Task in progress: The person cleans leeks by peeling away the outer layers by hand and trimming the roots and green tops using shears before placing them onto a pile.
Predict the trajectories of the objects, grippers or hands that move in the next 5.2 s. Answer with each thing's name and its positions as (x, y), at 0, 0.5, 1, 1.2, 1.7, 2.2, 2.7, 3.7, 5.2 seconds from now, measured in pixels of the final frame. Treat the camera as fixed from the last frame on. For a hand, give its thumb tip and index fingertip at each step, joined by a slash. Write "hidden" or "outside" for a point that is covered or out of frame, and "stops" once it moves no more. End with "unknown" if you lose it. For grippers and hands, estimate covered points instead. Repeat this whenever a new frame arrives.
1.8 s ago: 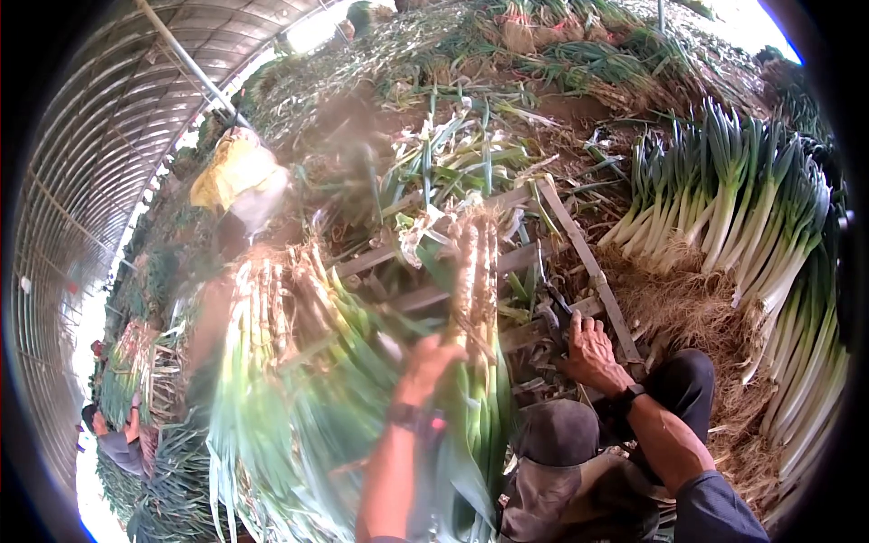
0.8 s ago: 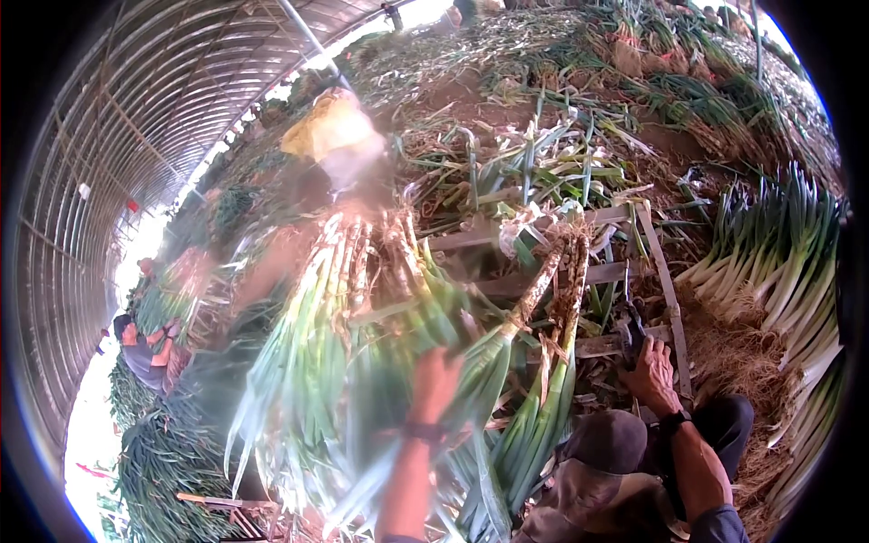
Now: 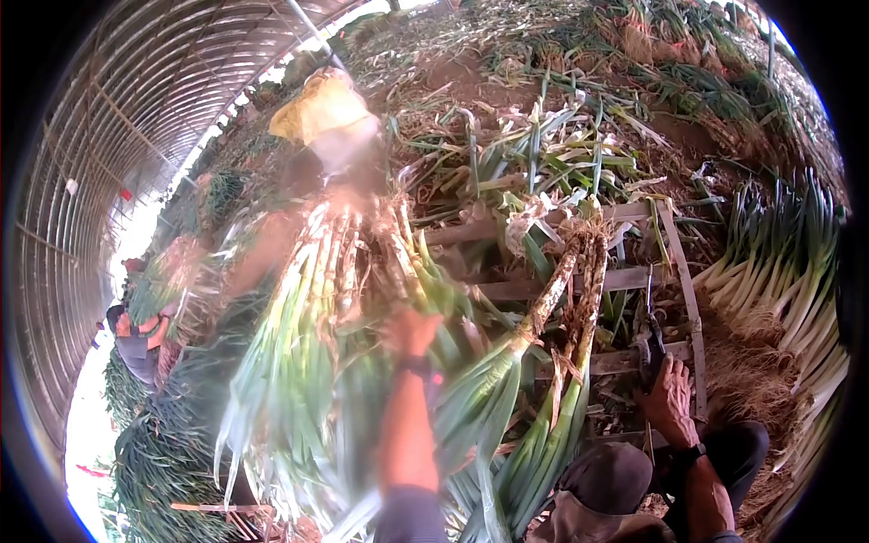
black hand tool with hose: (650, 349) (650, 349) (650, 349) (650, 349) (648, 353) (641, 448) (640, 436) (646, 382) (672, 400)
slender leek: (577, 380) (577, 380) (577, 380) (577, 380) (577, 380) (572, 396) (576, 388) (592, 389) (611, 400)
thin leek: hidden hidden hidden hidden (462, 348) (466, 369) stops
left hand: (438, 317)/(396, 304) (494, 329)/(470, 296) (469, 333)/(451, 316) (474, 361)/(457, 340) (470, 369)/(458, 361) (575, 436)/(577, 420) (580, 413)/(575, 399) (596, 407)/(585, 406) (614, 414)/(602, 392)
right hand: (638, 390)/(669, 355) (636, 390)/(671, 355) (634, 391)/(666, 353) (635, 394)/(665, 357) (651, 399)/(663, 365) (656, 495)/(662, 454) (648, 486)/(669, 450) (650, 427)/(672, 391) (680, 452)/(696, 400)

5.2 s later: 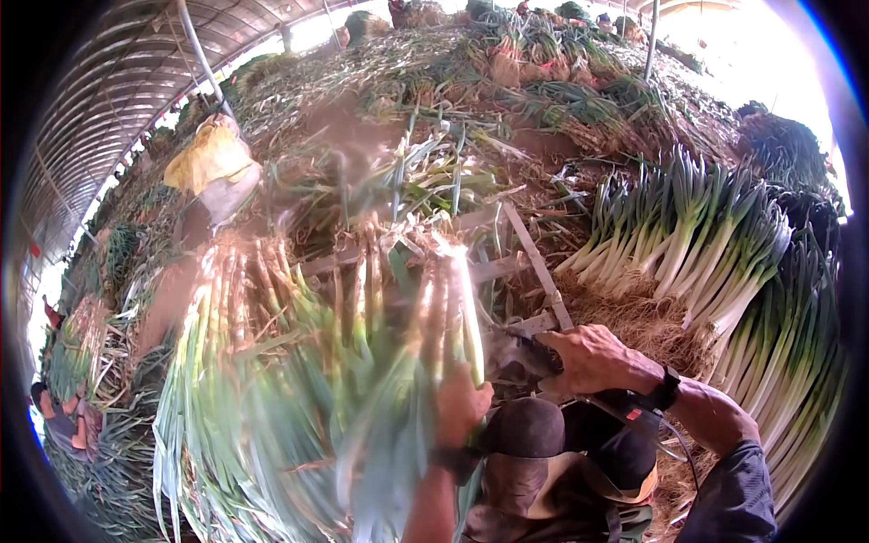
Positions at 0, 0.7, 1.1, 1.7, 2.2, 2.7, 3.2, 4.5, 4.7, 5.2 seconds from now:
black hand tool with hose: (532, 354) (512, 411) (500, 392) (514, 419) (504, 435) (492, 375) (480, 330) (465, 405) (466, 382) (462, 332)
slender leek: (437, 367) (431, 385) (433, 381) (440, 392) (440, 394) (446, 391) (449, 391) (449, 375) stops
left hand: (487, 383)/(469, 366) (447, 410)/(446, 401) (452, 403)/(438, 396) (450, 419)/(441, 408) (450, 416)/(434, 408) (458, 413)/(436, 399) (458, 415)/(444, 406) (411, 382)/(390, 366) (418, 381)/(398, 366) (422, 376)/(406, 368)
right hand: (547, 390)/(549, 345) (533, 439)/(523, 402) (523, 413)/(520, 392) (537, 446)/(529, 406) (528, 462)/(533, 422) (514, 409)/(511, 370) (498, 356)/(504, 339) (485, 435)/(491, 405) (483, 415)/(486, 385) (478, 356)/(481, 333)

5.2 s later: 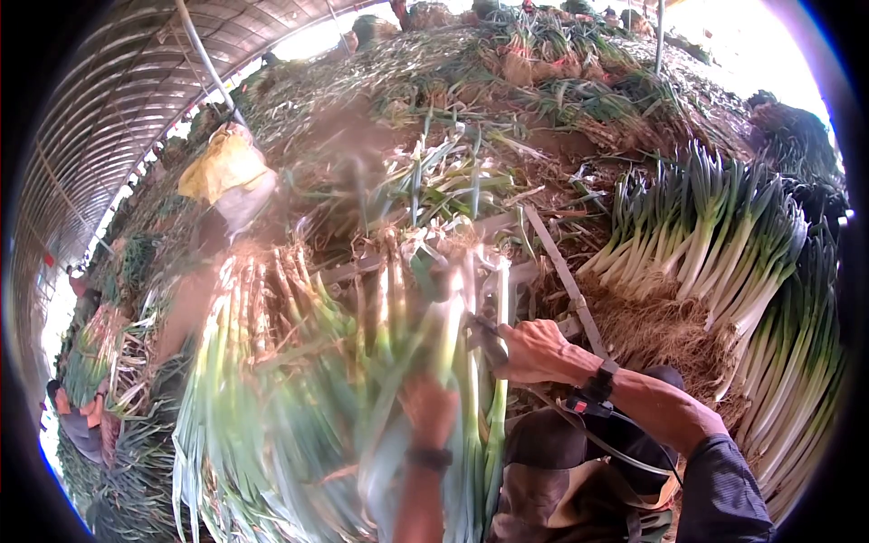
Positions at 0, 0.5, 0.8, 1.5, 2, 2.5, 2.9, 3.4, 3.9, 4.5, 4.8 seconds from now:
black hand tool with hose: (489, 342) (481, 302) (498, 350) (520, 373) (497, 390) (459, 382) (450, 375) (456, 379) (448, 375) (439, 334) (435, 309)
thick leek: (440, 367) (439, 362) (438, 347) (433, 366) (454, 389) stops
medium leek: (399, 337) (399, 337) (399, 337) (399, 337) (399, 337) (399, 337) (400, 355) (414, 355) (414, 354) (412, 348) (411, 344)
long green leek leaf: (387, 407) (387, 407) (387, 407) (387, 407) (412, 319) (360, 265) (358, 277) stops
left hand: (447, 385)/(431, 377) (448, 383)/(426, 368) (455, 367)/(429, 353) (438, 381)/(432, 380) (408, 368)/(390, 356) (309, 275)/(298, 250) (422, 368)/(411, 365) (441, 371)/(439, 367) (440, 376)/(445, 367) (437, 383)/(442, 371) (436, 384)/(441, 375)
right hand: (505, 366)/(508, 342) (490, 324)/(486, 301) (510, 372)/(504, 349) (537, 391)/(538, 365) (513, 403)/(501, 382) (478, 409)/(489, 384) (465, 400)/(485, 380) (467, 408)/(490, 383) (461, 387)/(447, 377) (452, 355)/(468, 343) (449, 329)/(450, 313)

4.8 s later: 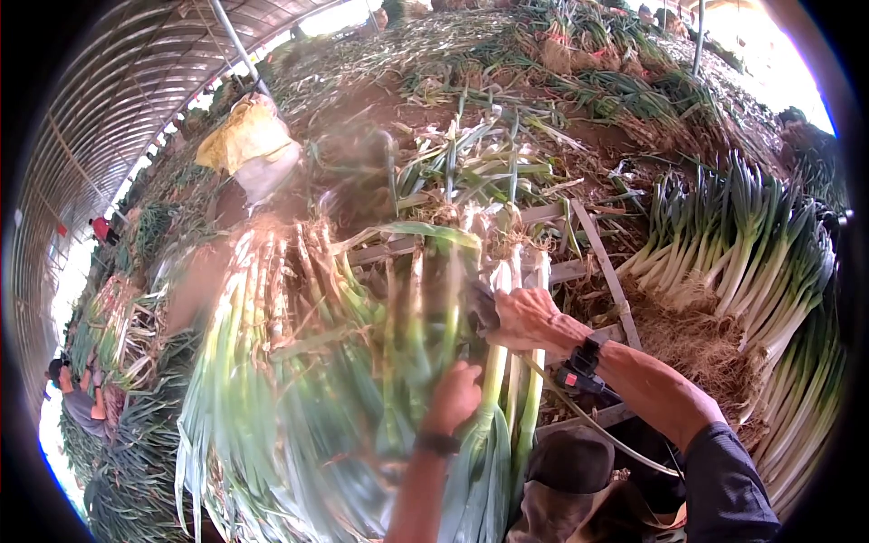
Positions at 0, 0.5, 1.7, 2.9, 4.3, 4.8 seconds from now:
black hand tool with hose: (482, 307) (478, 282) (479, 288) (491, 411) (473, 366) (478, 411)
medium leek: (414, 337) (414, 337) (414, 337) (411, 354) (421, 358) (418, 365)
left hand: (472, 387)/(477, 376) (471, 381)/(475, 369) (453, 367)/(447, 363) (418, 384)/(407, 379) (433, 375)/(411, 373) (433, 387)/(414, 378)
right hand: (496, 331)/(498, 313) (496, 304)/(478, 272) (492, 315)/(492, 293) (518, 441)/(522, 410) (490, 398)/(492, 375) (479, 422)/(488, 417)

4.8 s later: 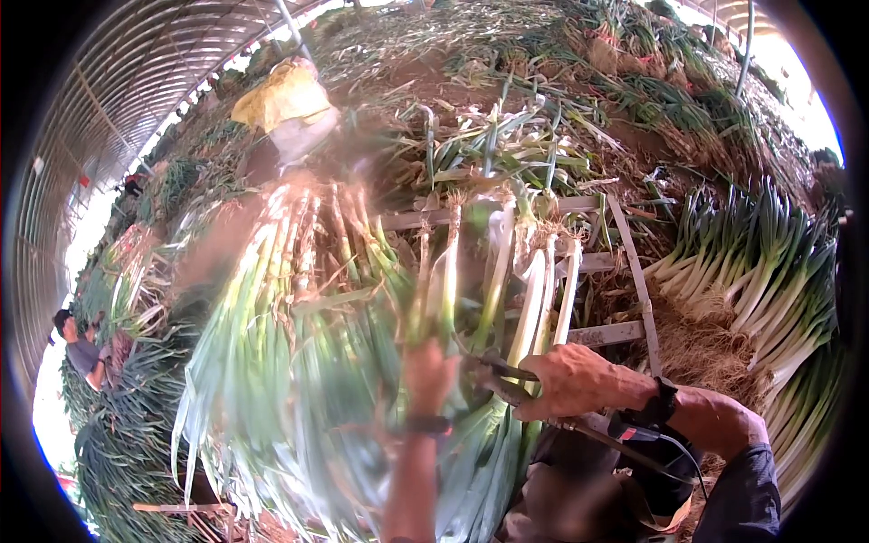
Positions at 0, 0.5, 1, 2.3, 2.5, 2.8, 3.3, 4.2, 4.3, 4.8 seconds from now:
black hand tool with hose: (505, 380) (512, 381) (514, 394) (503, 350) (498, 328) (491, 296) (468, 257) (525, 330) (520, 330) (507, 382)
medium leek: (444, 333) (443, 324) (448, 326) (450, 326) (450, 326) (450, 326) (450, 326) (468, 311) (465, 312) (456, 334)
broad green leek leaf: hidden hidden hidden hidden (447, 287) (462, 250) (477, 192) (468, 263) stops
left hand: (454, 357)/(436, 346) (457, 346)/(435, 332) (441, 343)/(433, 327) (428, 325)/(417, 314) (424, 298)/(417, 287) (424, 228)/(422, 224) (378, 175)/(368, 165) (459, 343)/(449, 308) (459, 339)/(446, 308) (379, 230)/(385, 233)
right hand: (507, 389)/(512, 388) (527, 417)/(544, 386) (537, 427)/(548, 401) (520, 382)/(533, 365) (513, 358)/(524, 342) (500, 323)/(506, 312) (482, 293)/(494, 289) (542, 349)/(535, 330) (543, 363)/(548, 335) (523, 392)/(508, 378)

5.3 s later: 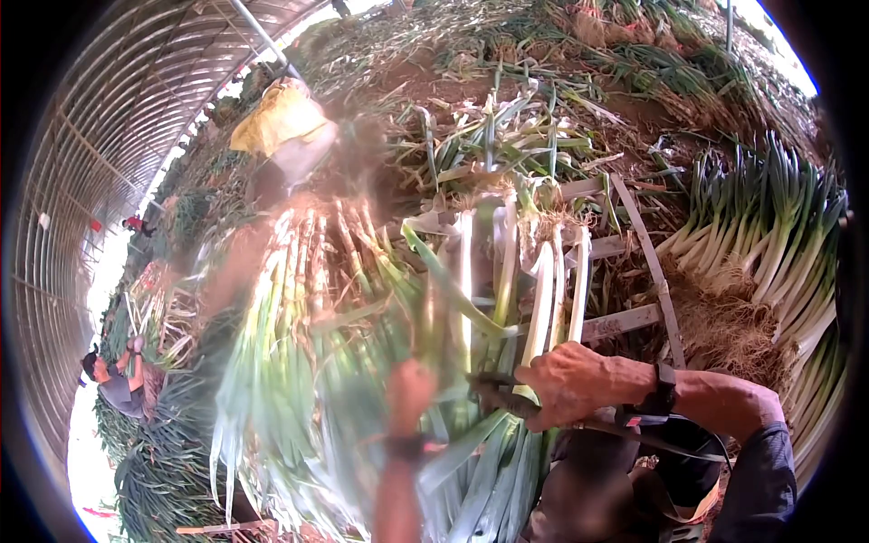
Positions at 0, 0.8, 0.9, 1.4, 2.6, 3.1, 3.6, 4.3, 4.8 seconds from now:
black hand tool with hose: (504, 394) (480, 403) (474, 400) (469, 371) (474, 352) (479, 345) (498, 351) (583, 311) (611, 314)
thin leek: (425, 350) (424, 365) (422, 365) (427, 364) (421, 341) (406, 341) (407, 340) (454, 338) (448, 349)
left hand: (425, 370)/(418, 371) (405, 373)/(407, 379) (406, 374)/(406, 380) (401, 377)/(403, 382) (358, 328)/(362, 310) (329, 296)/(329, 303) (415, 355)/(404, 351) (470, 346)/(452, 337) (515, 344)/(509, 323)
right hand: (528, 424)/(539, 392) (489, 422)/(506, 403) (476, 413)/(492, 399) (490, 400)/(499, 374) (497, 374)/(473, 352) (498, 377)/(491, 359) (518, 382)/(521, 352) (591, 347)/(612, 321) (621, 349)/(640, 317)

